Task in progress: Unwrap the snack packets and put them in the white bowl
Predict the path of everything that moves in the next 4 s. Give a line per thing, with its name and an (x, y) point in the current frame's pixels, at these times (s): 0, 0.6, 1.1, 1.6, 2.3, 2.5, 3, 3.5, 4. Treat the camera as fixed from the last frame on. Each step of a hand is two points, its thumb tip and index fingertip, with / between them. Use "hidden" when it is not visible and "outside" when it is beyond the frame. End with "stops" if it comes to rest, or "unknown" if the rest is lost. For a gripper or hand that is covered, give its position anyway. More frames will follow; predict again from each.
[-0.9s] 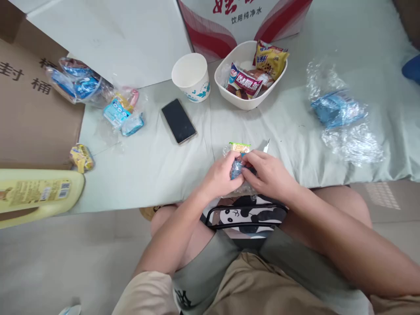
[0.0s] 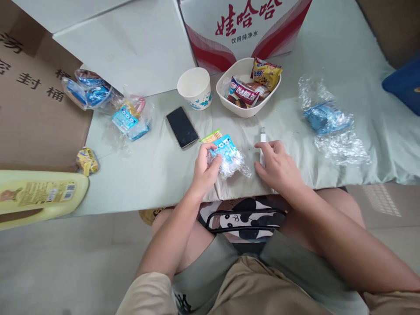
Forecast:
blue and yellow-green snack packets: (223, 151) (226, 159) (218, 153) (228, 157) (236, 159) (231, 157) (239, 165) (236, 164) (232, 163)
clear plastic wrap: (231, 164) (236, 185) (227, 180) (237, 182) (239, 173) (232, 168) (238, 179) (236, 176) (233, 176)
white utility knife: (262, 145) (257, 144) (267, 144) (260, 151) (274, 137) (275, 136) (263, 143) (269, 138) (270, 146)
left hand: (221, 154)/(216, 151) (212, 151)/(216, 152) (213, 154)/(209, 147) (227, 160)/(222, 153) (244, 171)/(236, 157) (224, 156)/(219, 148) (237, 176)/(230, 149) (234, 169)/(230, 149) (230, 166)/(226, 147)
right hand: (259, 161)/(255, 146) (263, 145)/(259, 143) (252, 166)/(238, 154) (239, 174)/(237, 174) (251, 158)/(248, 154) (247, 160)/(246, 148) (240, 163)/(242, 154) (249, 155)/(243, 148) (257, 171)/(254, 142)

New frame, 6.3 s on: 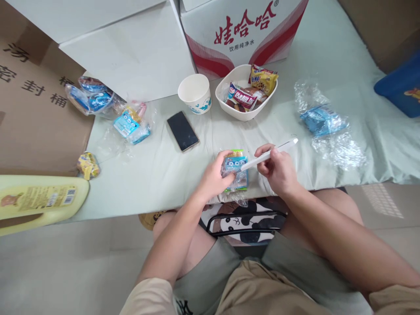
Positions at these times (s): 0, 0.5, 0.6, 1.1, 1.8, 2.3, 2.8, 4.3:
blue and yellow-green snack packets: (236, 170) (236, 171) (236, 171) (237, 171) (231, 166) (233, 166) (232, 167) (232, 153)
clear plastic wrap: (234, 184) (235, 185) (235, 185) (235, 185) (231, 180) (232, 179) (232, 178) (226, 169)
white utility knife: (269, 155) (268, 157) (265, 158) (264, 154) (272, 138) (270, 133) stops
left hand: (233, 173)/(233, 153) (233, 172)/(234, 154) (234, 172)/(234, 153) (234, 175)/(235, 154) (228, 168)/(226, 151) (229, 169)/(228, 152) (230, 170)/(228, 151) (221, 159)/(215, 147)
right hand: (271, 146)/(256, 159) (269, 145)/(259, 160) (263, 147)/(256, 161) (258, 146)/(256, 157) (258, 152)/(264, 133) (246, 165)/(241, 157) (241, 169)/(237, 166) (243, 181)/(241, 182)

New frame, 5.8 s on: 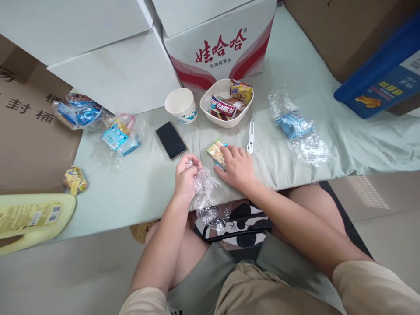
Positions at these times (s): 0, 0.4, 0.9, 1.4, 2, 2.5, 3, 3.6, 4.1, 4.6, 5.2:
blue and yellow-green snack packets: (219, 153) (216, 154) (216, 155) (220, 163) (225, 159) (256, 135) (326, 116) (328, 116) (315, 118) (276, 102) (235, 86)
right hand: (218, 165)/(221, 149) (224, 165)/(218, 146) (224, 166)/(221, 151) (232, 170)/(223, 158) (238, 163)/(226, 156) (257, 144)/(257, 132) (320, 130)/(329, 114) (318, 129)/(329, 112) (310, 131)/(317, 115) unknown

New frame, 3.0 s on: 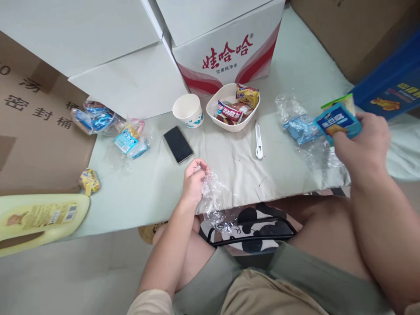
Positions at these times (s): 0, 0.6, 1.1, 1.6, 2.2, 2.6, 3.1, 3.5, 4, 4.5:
blue and yellow-green snack packets: (338, 120) (340, 121) (326, 123) (283, 107) (241, 91) (230, 96) stops
clear plastic wrap: (216, 199) (218, 201) (220, 202) (219, 201) (208, 203) (207, 208) (218, 187) (218, 194) (226, 179) (229, 164)
left hand: (207, 177)/(204, 169) (209, 176)/(207, 169) (210, 175)/(208, 168) (208, 175)/(205, 168) (200, 176)/(200, 170) (201, 175)/(199, 166) (192, 173)/(185, 150) (188, 181)/(186, 148) (193, 179)/(189, 149) (204, 171)/(200, 155)
right hand: (331, 134)/(340, 118) (328, 134)/(340, 116) (320, 136)/(328, 119) unknown

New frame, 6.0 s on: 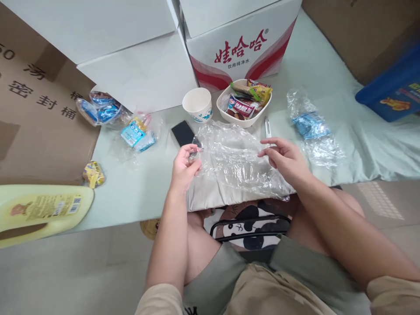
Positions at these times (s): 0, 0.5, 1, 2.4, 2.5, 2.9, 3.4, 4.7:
left hand: (203, 160)/(196, 149) (205, 158)/(201, 152) (206, 164)/(199, 143) (202, 164)/(204, 151) (203, 163)/(206, 152) (209, 163)/(211, 157) (210, 164)/(212, 160) (191, 150)/(193, 153)
right hand: (264, 150)/(261, 143) (264, 150)/(261, 149) (262, 152)/(258, 148) (262, 155)/(257, 151) (262, 155)/(256, 151) (260, 156)/(256, 154) (259, 158)/(254, 158) (259, 155)/(258, 138)

